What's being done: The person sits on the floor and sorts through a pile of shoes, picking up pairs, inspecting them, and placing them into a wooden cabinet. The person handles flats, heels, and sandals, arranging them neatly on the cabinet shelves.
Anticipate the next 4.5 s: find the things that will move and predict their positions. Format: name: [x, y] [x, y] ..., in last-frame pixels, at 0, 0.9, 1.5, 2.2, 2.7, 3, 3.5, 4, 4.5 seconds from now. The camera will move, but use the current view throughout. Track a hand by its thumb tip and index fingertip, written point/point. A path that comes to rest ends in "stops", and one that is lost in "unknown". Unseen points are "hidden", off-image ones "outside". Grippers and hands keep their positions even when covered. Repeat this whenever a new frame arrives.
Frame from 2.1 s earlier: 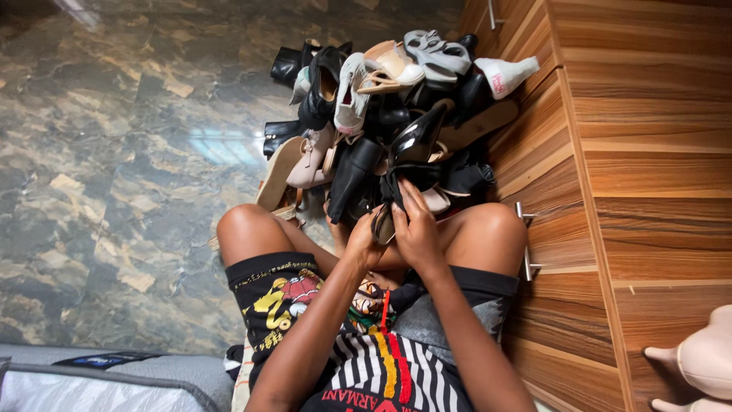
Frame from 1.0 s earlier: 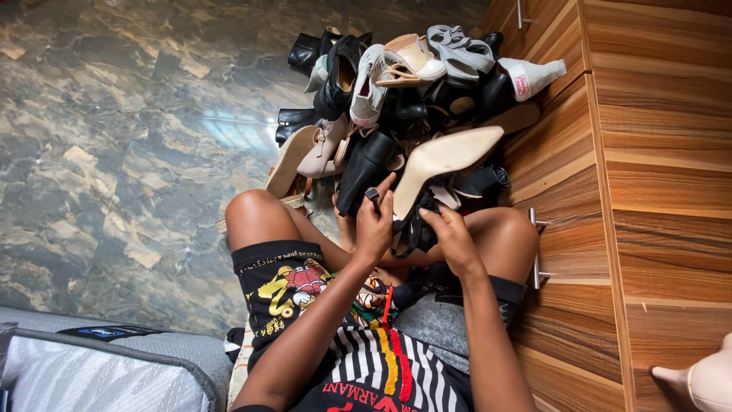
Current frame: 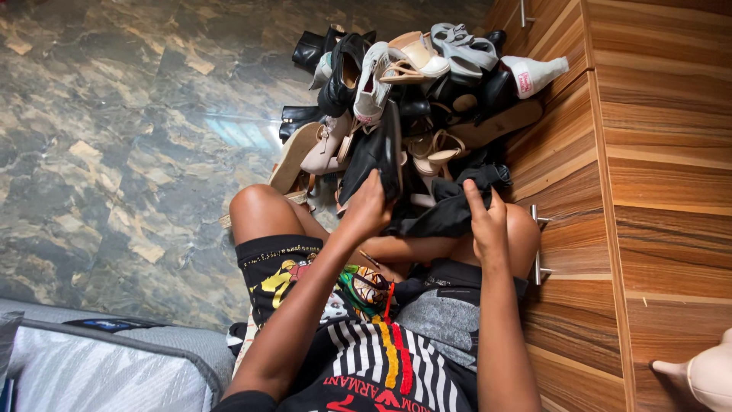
black patent slingback heel: [387, 160] [405, 196] [413, 203] [401, 209] [343, 185] [361, 189] [385, 191] [353, 169] [305, 178]
black cloth: [448, 211] [462, 185] [452, 174] [446, 162] [401, 211] [392, 189] [390, 205] [389, 221] [397, 217]
left hand: [391, 199]/[390, 169] [414, 230]/[403, 187] [421, 209]/[421, 194] [405, 218]/[397, 193] [338, 172]/[362, 180] [347, 174]/[374, 185] [380, 189]/[375, 186] [346, 174]/[346, 173] [291, 171]/[326, 172]
right hand: [464, 185]/[462, 180] [481, 155]/[479, 156] [438, 179]/[451, 180] [436, 168]/[435, 162] [404, 200]/[402, 203] [399, 205]/[399, 189] [383, 193]/[390, 197] [383, 250]/[367, 230] [402, 212]/[417, 202]

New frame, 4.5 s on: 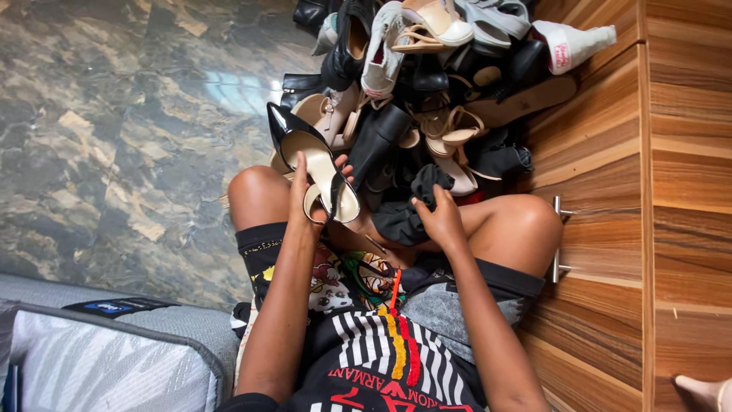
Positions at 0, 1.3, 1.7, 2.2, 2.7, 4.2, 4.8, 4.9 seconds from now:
black patent slingback heel: [311, 162] [274, 154] [287, 156] [347, 169] [353, 181] [372, 179] stops
black patent slingback heel: hidden hidden hidden hidden hidden [433, 155] [406, 138] [405, 138]
black cloth: [412, 208] [386, 200] [393, 192] [405, 179] [405, 179] hidden hidden hidden
left hand: [296, 155]/[334, 156] [278, 155]/[303, 150] [289, 154]/[316, 152] [349, 167]/[370, 171] [354, 178]/[363, 184] [384, 169]/[401, 162] [395, 177]/[403, 161] [396, 179]/[401, 162]
right hand: [416, 200]/[432, 188] [381, 220]/[385, 206] [394, 187]/[396, 177] [482, 80]/[492, 76] [473, 82]/[487, 80] [472, 215]/[448, 216] [442, 185]/[424, 193] [442, 181]/[428, 190]

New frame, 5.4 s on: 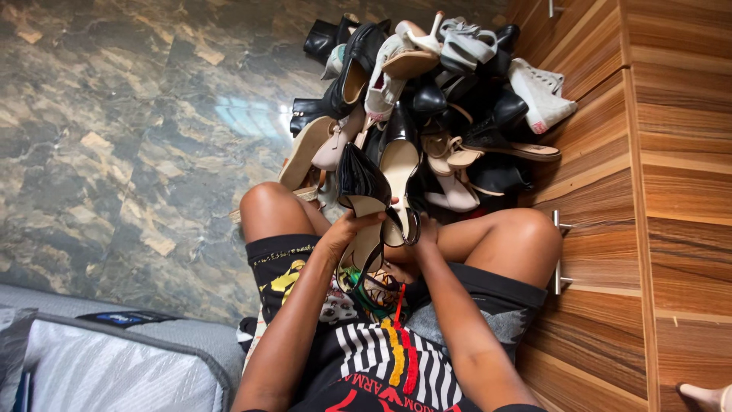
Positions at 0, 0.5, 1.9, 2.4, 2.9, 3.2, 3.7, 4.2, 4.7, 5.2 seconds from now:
black patent slingback heel: [364, 204] [408, 223] [413, 216] [367, 204] [408, 203] [393, 194] [380, 189] [390, 187] [371, 187] [369, 184]
black patent slingback heel: [399, 172] [415, 177] [446, 163] [466, 178] [476, 169] [464, 173] [456, 174] [457, 162] [423, 145] [422, 139]
black cloth: hidden [476, 163] [466, 173] [499, 184] [508, 179] [505, 182] [478, 198] [493, 173] [462, 186] [432, 209]
left hand: [385, 218]/[392, 202] [391, 236]/[394, 221] [421, 241]/[425, 229] [387, 204]/[403, 201] [422, 217]/[421, 202] [413, 209]/[412, 197] [403, 200]/[408, 183] [408, 199]/[412, 198] [382, 195]/[411, 194] [382, 192]/[374, 183]
right hand: [401, 220]/[407, 213] [517, 145]/[508, 142] [454, 181]/[478, 162] [487, 174]/[487, 169] [492, 170]/[478, 167] [481, 171]/[475, 199] [483, 176]/[486, 198] [485, 163]/[480, 189] [464, 163]/[458, 171] [421, 200]/[420, 190]

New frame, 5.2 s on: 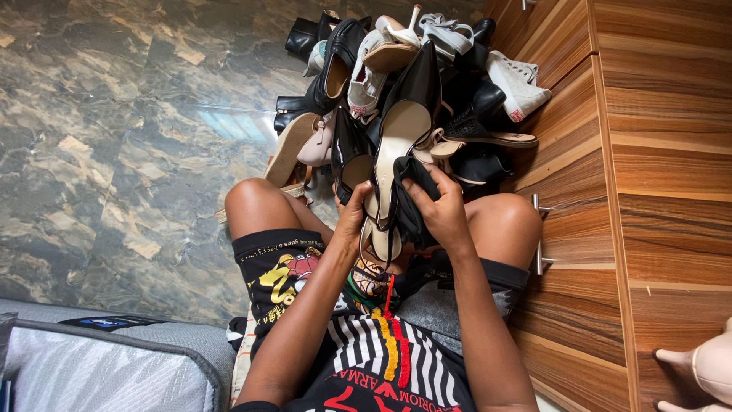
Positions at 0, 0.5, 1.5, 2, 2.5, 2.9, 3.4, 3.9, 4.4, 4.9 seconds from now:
black patent slingback heel: [355, 174] [365, 169] [388, 183] [365, 180] [364, 178] [357, 180] [390, 200] [404, 202] [409, 193] [366, 179]
black patent slingback heel: [405, 128] [411, 131] [437, 170] [436, 159] [431, 151] [430, 156] [448, 144] [439, 154] [427, 158] [427, 169]
black cloth: [416, 195] [443, 189] [463, 138] [483, 154] [420, 210] [462, 182] [468, 177] [472, 158] [434, 163] [464, 169]
left hand: [368, 181]/[360, 173] [388, 193]/[380, 170] [397, 208]/[396, 186] [378, 204]/[378, 187] [379, 197]/[377, 179] [372, 204]/[374, 187] [387, 216]/[379, 176] [391, 217]/[384, 179] [392, 214]/[390, 176] [378, 201]/[377, 187]
right hand: [406, 185]/[404, 176] [448, 172]/[444, 162] [471, 143]/[480, 125] [509, 124]/[495, 123] [426, 172]/[417, 173] [491, 150]/[485, 144] [485, 136]/[480, 132] [462, 138]/[470, 128] [416, 168]/[424, 143] [486, 130]/[489, 129]

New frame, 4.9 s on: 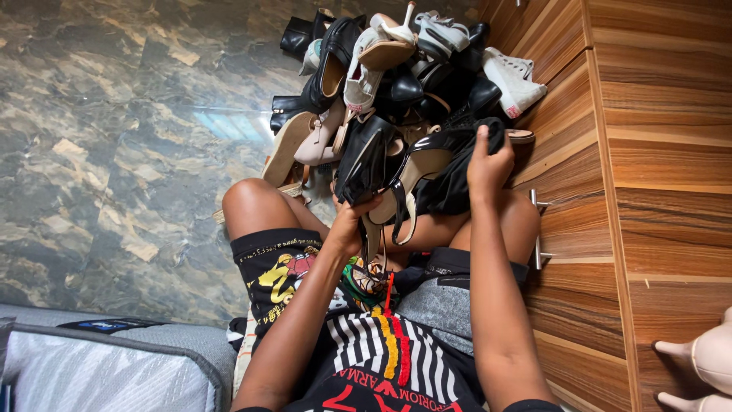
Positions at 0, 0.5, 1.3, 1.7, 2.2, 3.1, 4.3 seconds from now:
black patent slingback heel: [365, 177] [350, 179] [352, 180] [351, 166] [357, 164] [347, 154] [411, 150]
black patent slingback heel: [426, 166] [404, 132] [402, 125] [448, 130] [433, 142] [383, 165] [382, 174]
black cloth: [463, 166] [404, 198] stops
left hand: [377, 199]/[376, 185] [362, 187]/[364, 173] [365, 185]/[366, 170] [339, 153]/[370, 155] [350, 150]/[393, 163] [346, 148]/[379, 153] [377, 162]/[379, 154]
right hand: [485, 126]/[487, 125] [423, 169]/[423, 170] [401, 180]/[400, 171] [454, 157]/[448, 153] [449, 168]/[449, 154] [425, 192]/[420, 202] [446, 197]/[438, 182]

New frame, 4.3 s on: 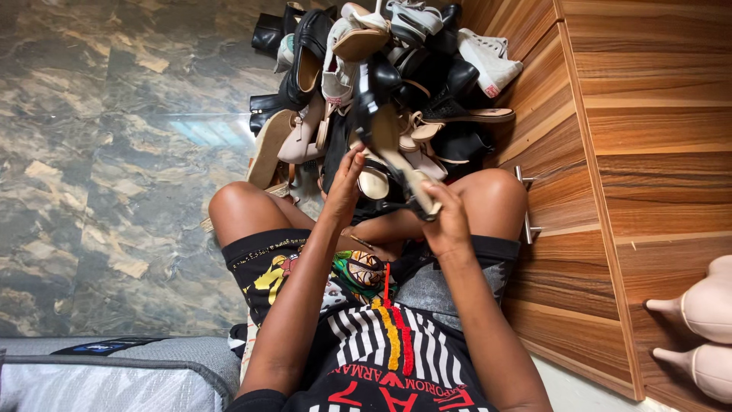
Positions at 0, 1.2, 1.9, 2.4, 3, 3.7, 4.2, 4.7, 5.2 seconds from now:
black patent slingback heel: [389, 143] [460, 111] outside outside outside outside outside outside outside
black patent slingback heel: [364, 169] [404, 104] [673, 135] [714, 171] [711, 174] outside outside [726, 173] [719, 168]
left hand: [357, 158]/[359, 150] [392, 139]/[397, 133] [657, 93]/[654, 138] [727, 125]/[696, 173] [731, 136]/[688, 150] [708, 172]/[681, 146] [712, 173]/[691, 148] [693, 149]/[668, 143] [644, 190]/[657, 168]
right hand: [428, 185]/[419, 172] [452, 162]/[467, 138] outside [730, 252]/outside [689, 232]/outside [701, 244]/outside [694, 241]/outside [699, 248]/outside [612, 242]/[620, 239]

